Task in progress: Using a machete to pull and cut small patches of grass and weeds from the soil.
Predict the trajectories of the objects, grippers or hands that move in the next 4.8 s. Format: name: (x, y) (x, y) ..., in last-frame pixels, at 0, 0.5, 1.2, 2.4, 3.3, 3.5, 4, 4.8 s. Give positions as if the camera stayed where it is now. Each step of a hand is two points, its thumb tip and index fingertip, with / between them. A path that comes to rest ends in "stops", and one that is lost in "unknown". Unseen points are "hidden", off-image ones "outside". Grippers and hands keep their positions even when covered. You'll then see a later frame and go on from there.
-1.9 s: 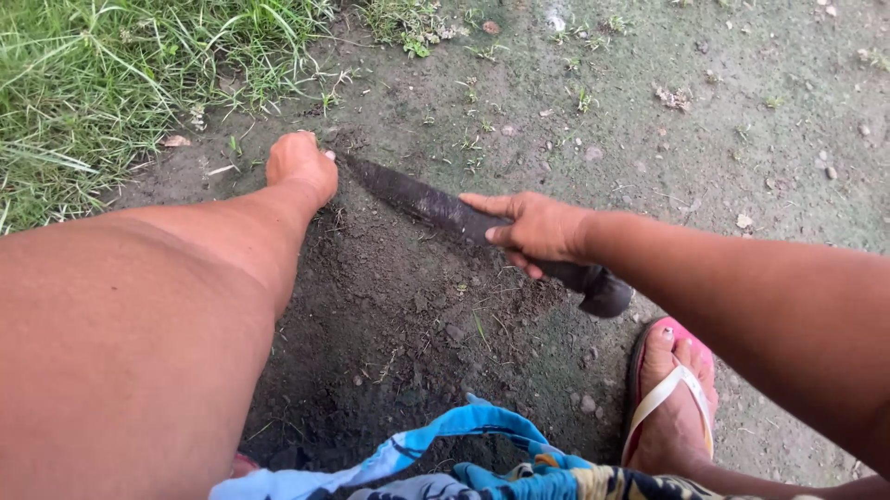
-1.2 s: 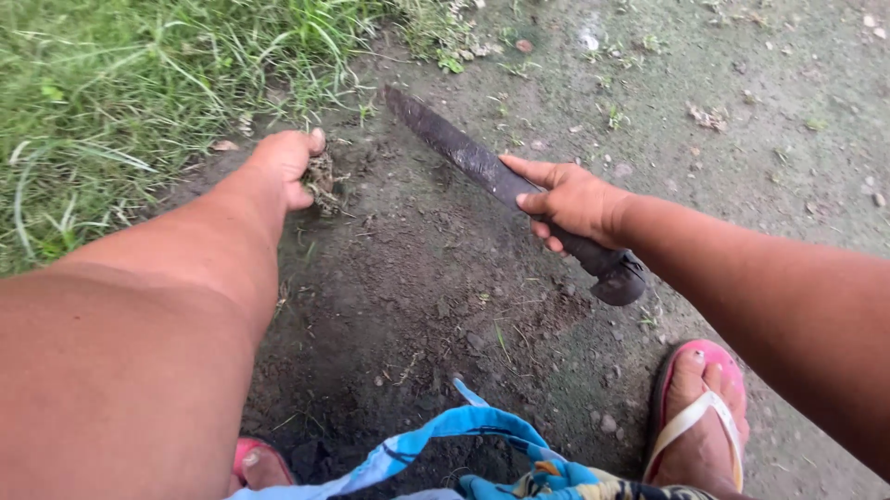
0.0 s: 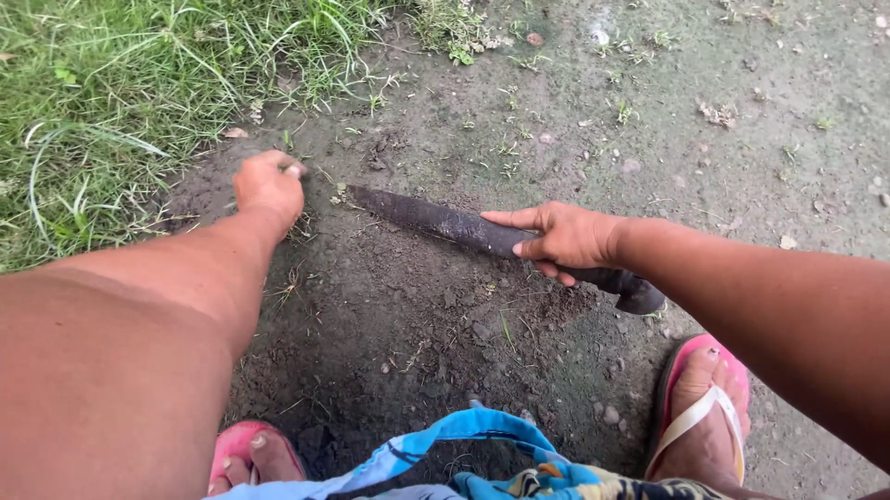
dark machete: (498, 240) (507, 202) (478, 226) (393, 231) (416, 229) (413, 211) (412, 232) (396, 241)
left hand: (296, 176)/(296, 174) (343, 191)/(329, 188) (291, 199)/(266, 202) (299, 320)/(294, 317) (275, 250)/(241, 232) (251, 245)/(233, 238) (209, 260)/(202, 258) (216, 312)/(203, 309)
right hand: (519, 254)/(481, 215) (521, 221)/(490, 176) (495, 249)/(459, 210) (417, 244)/(364, 218) (443, 241)/(396, 216) (434, 226)/(393, 193) (438, 245)/(390, 221) (423, 257)/(371, 229)

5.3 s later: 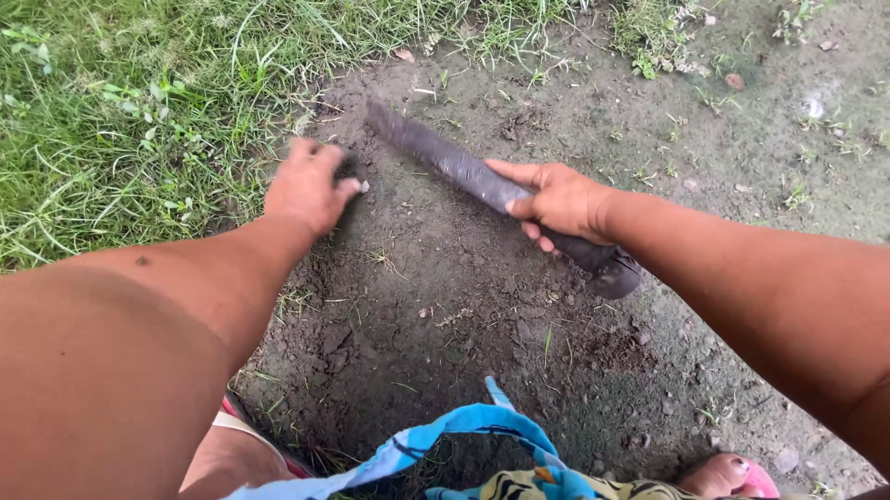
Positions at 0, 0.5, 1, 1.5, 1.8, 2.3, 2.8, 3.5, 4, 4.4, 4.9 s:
dark machete: (498, 192) (472, 233) (471, 236) (462, 189) (459, 189) (479, 201) (486, 228) (447, 230) (452, 172) (448, 216) (457, 213)
left hand: (348, 180)/(337, 154) (302, 175)/(290, 165) (319, 183)/(304, 166) (304, 165)/(302, 152) (280, 166)/(278, 164) (332, 199)/(323, 179) (314, 201)/(306, 197) (284, 163)/(273, 157) (298, 186)/(285, 176) (226, 173)/(231, 178) (328, 205)/(304, 180)
right hand: (509, 215)/(482, 167) (497, 241)/(466, 196) (489, 251)/(455, 211) (481, 208)/(465, 153) (478, 217)/(450, 171) (492, 217)/(463, 176) (505, 246)/(470, 210) (470, 239)/(438, 195) (467, 200)/(442, 150) (469, 235)/(435, 197) (474, 232)/(441, 192)

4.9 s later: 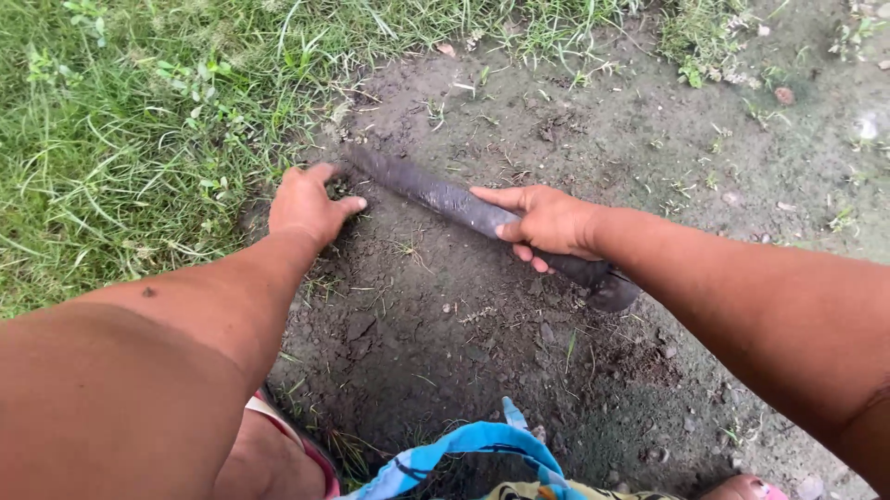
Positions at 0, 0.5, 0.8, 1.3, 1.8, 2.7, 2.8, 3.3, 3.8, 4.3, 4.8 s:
dark machete: (484, 218) (487, 230) (499, 204) (523, 197) (494, 207) (481, 196) (484, 190) (487, 170) (462, 185) (469, 157) (462, 173)
left hand: (356, 200)/(334, 174) (274, 214)/(271, 212) (351, 227)/(326, 209) (295, 196)/(284, 192) (368, 139)/(360, 120) (344, 152)/(330, 130) (353, 152)/(334, 119) (342, 142)/(330, 134) (301, 129)/(300, 121) (282, 113)/(287, 110) (330, 116)/(321, 112)
right hand: (500, 238)/(469, 195) (507, 239)/(470, 197) (521, 229)/(487, 182) (531, 224)/(509, 171) (511, 223)/(490, 174) (490, 220)/(469, 174) (493, 210)/(481, 158) (494, 200)/(485, 147) (467, 202)/(461, 152) (466, 181)/(468, 128) (462, 194)/(457, 147)

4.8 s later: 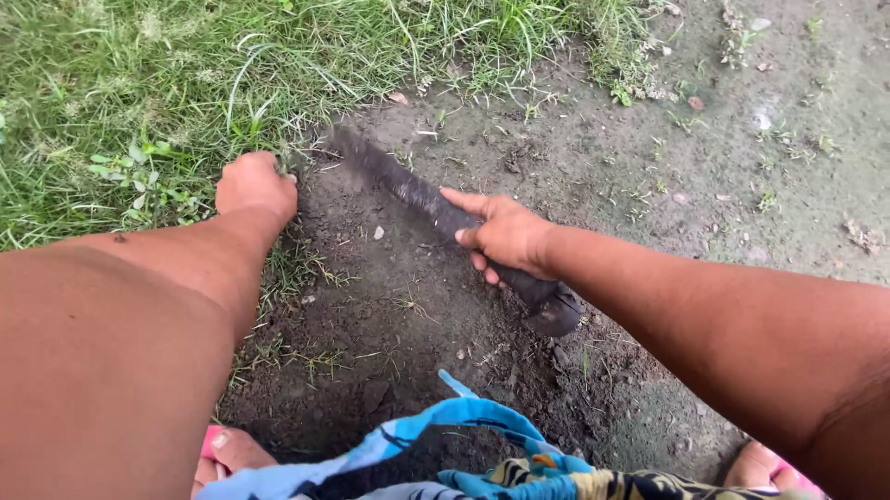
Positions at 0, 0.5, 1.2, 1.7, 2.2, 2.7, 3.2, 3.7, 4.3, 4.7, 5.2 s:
dark machete: (451, 222) (430, 235) (515, 177) (540, 215) (546, 210) (522, 248) (552, 210) (569, 209) (578, 201) (590, 200) (592, 195)
clump of uprooted weeds: hidden hidden (341, 187) (398, 155) (394, 165) (384, 154) (387, 148) (439, 125) (444, 126) (434, 146) (493, 226)
left hand: (289, 182)/(277, 179) (269, 182)/(249, 168) (356, 156)/(346, 156) (405, 157)/(399, 146) (400, 153)/(386, 148) (385, 142)/(372, 139) (396, 128)/(395, 112) (451, 144)/(443, 121) (449, 124)/(442, 105) (439, 123)/(429, 116) (484, 225)/(492, 217)
right hand: (457, 244)/(439, 197) (437, 259)/(413, 212) (518, 202)/(519, 147) (547, 243)/(539, 191) (550, 234)/(544, 182) (529, 268)/(509, 218) (554, 230)/(552, 180) (573, 233)/(567, 187) (581, 222)/(580, 176) (591, 221)/(591, 173) (595, 217)/(593, 164)

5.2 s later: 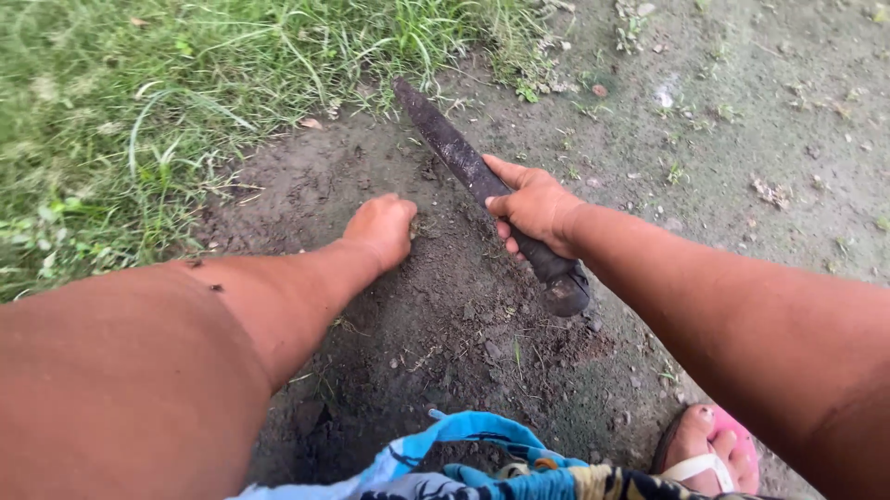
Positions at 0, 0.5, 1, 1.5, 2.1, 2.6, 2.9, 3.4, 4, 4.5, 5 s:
dark machete: (487, 187) (365, 235) (328, 280) (284, 298) (249, 222) (213, 180) (209, 149) (250, 143) (249, 136) (222, 162) (218, 153)
clump of uprooted weeds: (413, 231) (345, 363) stops
left hand: (405, 231)/(412, 222) (357, 289)/(358, 285) (127, 342)/(110, 328) (106, 377)/(95, 383) (134, 246)/(122, 249) (113, 213)/(131, 202) (158, 210)/(163, 198) (184, 177)/(170, 178) (156, 181)/(148, 182) outside (164, 237)/(132, 213)
right hand: (490, 207)/(485, 159) (384, 255)/(350, 207) (342, 294)/(301, 254) (300, 312)/(259, 273) (251, 234)/(233, 185) (212, 201)/(201, 154) (202, 158)/(192, 117) (251, 154)/(231, 119) (254, 147)/(229, 115) (233, 176)/(198, 141) (230, 169)/(197, 130)

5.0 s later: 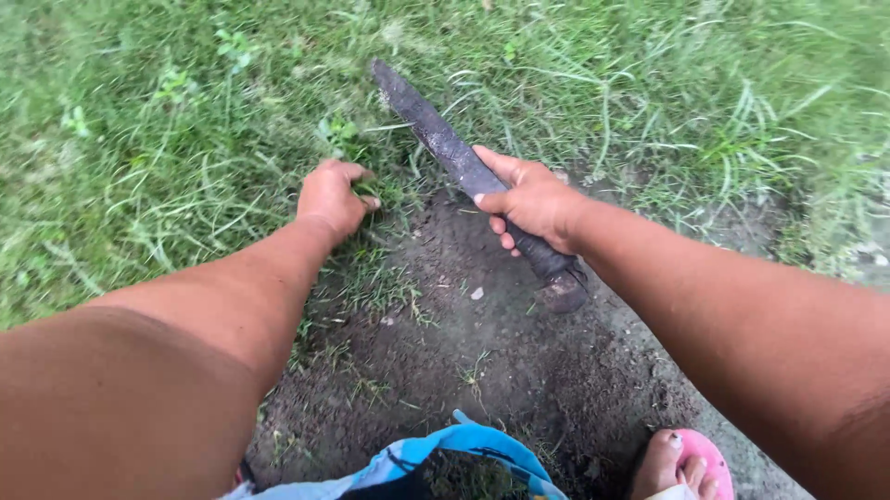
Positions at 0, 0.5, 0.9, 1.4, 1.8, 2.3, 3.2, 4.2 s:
dark machete: (477, 181) (470, 186) (474, 219) (480, 193) (466, 198) (467, 222) (452, 237) (430, 232)
left hand: (376, 202)/(368, 168) (351, 187)/(357, 188) (236, 147)/(235, 158) (353, 195)/(327, 177) (334, 197)/(324, 191) (214, 165)/(194, 163) (268, 221)/(265, 241) (263, 221)/(265, 234)
right hand: (479, 204)/(473, 147) (472, 213)/(466, 153) (482, 240)/(464, 189) (488, 222)/(473, 164) (480, 225)/(461, 170) (481, 248)/(451, 200) (465, 259)/(432, 210) (440, 228)/(418, 168)

